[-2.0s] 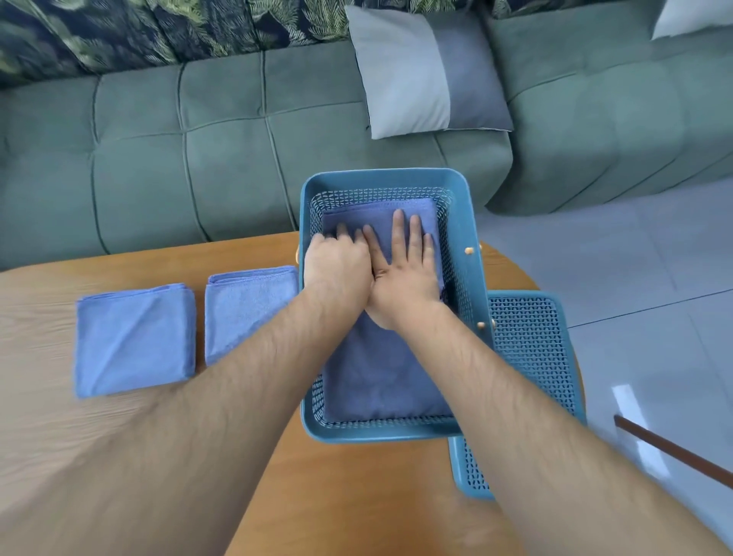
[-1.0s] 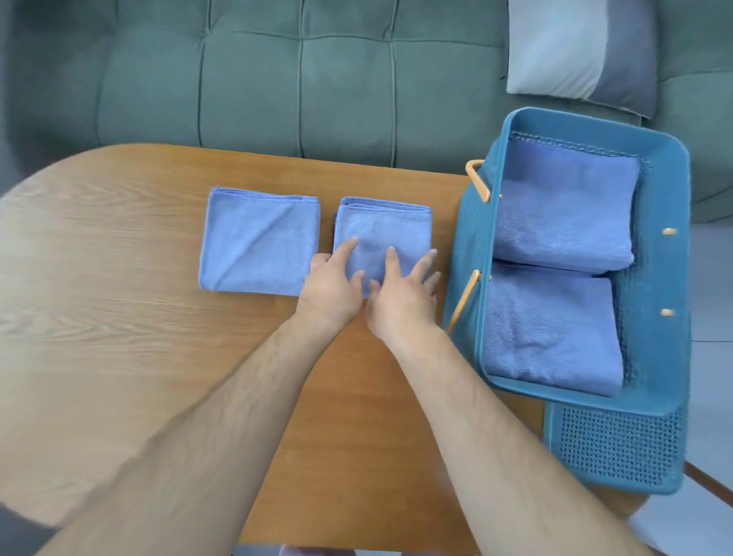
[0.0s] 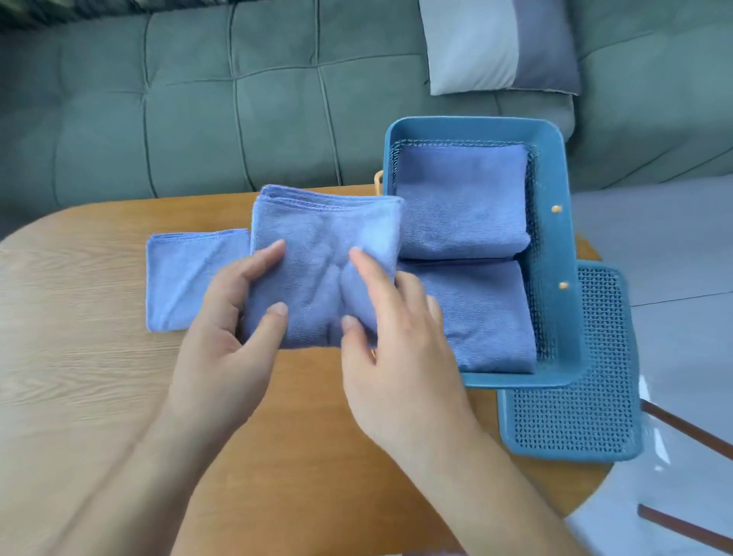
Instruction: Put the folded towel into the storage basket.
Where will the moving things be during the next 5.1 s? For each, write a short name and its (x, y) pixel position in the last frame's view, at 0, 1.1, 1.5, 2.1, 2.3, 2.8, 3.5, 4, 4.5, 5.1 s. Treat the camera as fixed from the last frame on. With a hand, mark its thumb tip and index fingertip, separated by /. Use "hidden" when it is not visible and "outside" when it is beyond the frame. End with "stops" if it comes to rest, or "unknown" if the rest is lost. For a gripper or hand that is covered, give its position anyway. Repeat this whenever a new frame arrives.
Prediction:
folded blue towel: (324, 267) (459, 312) (466, 318) stops
folded blue towel: (323, 258) (323, 258) (323, 258) (323, 258) (302, 274) (267, 209) (474, 188) (469, 198) stops
left hand: (283, 305)/(282, 244) (452, 347)/(454, 288) (395, 305)/(393, 274) (304, 305)/(296, 288) (294, 297)/(294, 287) (259, 256)/(260, 212) (442, 227)/(436, 176) (436, 231)/(441, 180) (232, 282)/(210, 246) (163, 315)/(164, 295)
right hand: (346, 316)/(353, 243) (469, 334)/(469, 276) (409, 315)/(397, 277) (325, 299)/(347, 283) (325, 303)/(331, 292) (297, 261)/(284, 234) (462, 219)/(470, 171) (453, 212)/(452, 185) (232, 283)/(237, 264) (228, 298)/(221, 276)

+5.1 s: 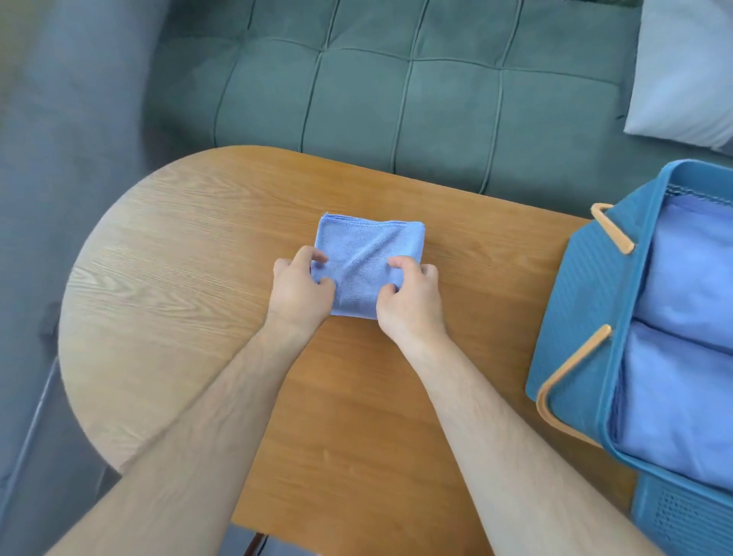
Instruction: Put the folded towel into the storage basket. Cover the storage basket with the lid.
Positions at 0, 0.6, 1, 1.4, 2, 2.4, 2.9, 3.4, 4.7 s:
folded blue towel: (366, 265) (673, 312) (717, 392) (667, 388) (705, 400) stops
folded blue towel: hidden (366, 274) (366, 274) (366, 274) (366, 274) (366, 274) (438, 257) outside (668, 244)
left hand: (323, 281)/(327, 261) (589, 330)/(620, 303) (661, 426)/(673, 396) (648, 428)/(691, 312) (515, 306)/(492, 258) (347, 287)/(337, 255) (408, 257)/(404, 227) outside/(731, 229) outside
right hand: (393, 286)/(387, 261) outside outside (633, 401)/(710, 334) (534, 302)/(552, 254) (371, 278)/(387, 253) (484, 254)/(485, 221) outside outside

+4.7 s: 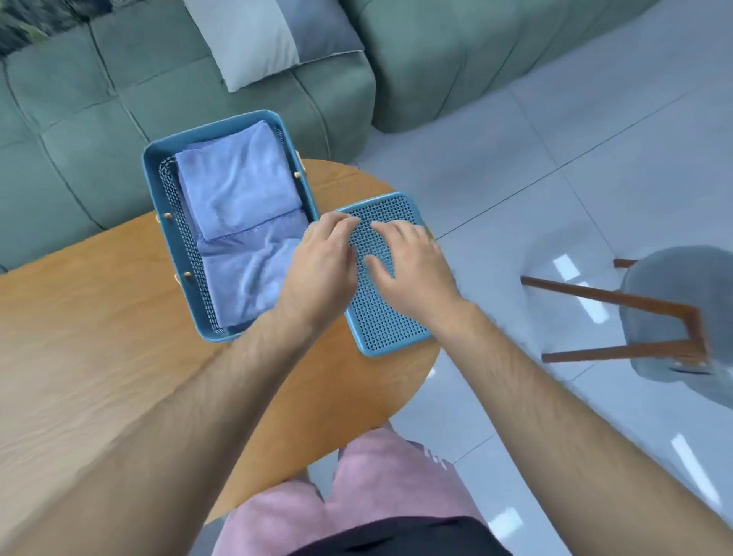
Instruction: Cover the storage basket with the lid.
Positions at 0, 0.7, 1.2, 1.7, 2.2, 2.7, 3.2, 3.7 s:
blue perforated basket lid: (378, 281) (378, 281) (451, 255) (313, 217) (240, 233) (254, 233) (257, 234) (244, 225)
left hand: (343, 253)/(351, 223) (382, 317)/(367, 283) (423, 290)/(375, 246) (286, 264)/(223, 221) (211, 272)/(168, 251) (156, 167)/(133, 158) (147, 145)/(160, 154) (188, 240)/(152, 220)
right hand: (371, 255)/(377, 224) (406, 312)/(431, 266) (453, 313)/(515, 267) (342, 262)/(411, 194) (267, 261)/(321, 189) (260, 126)/(285, 99) (262, 112)/(273, 122) (302, 212)/(323, 190)

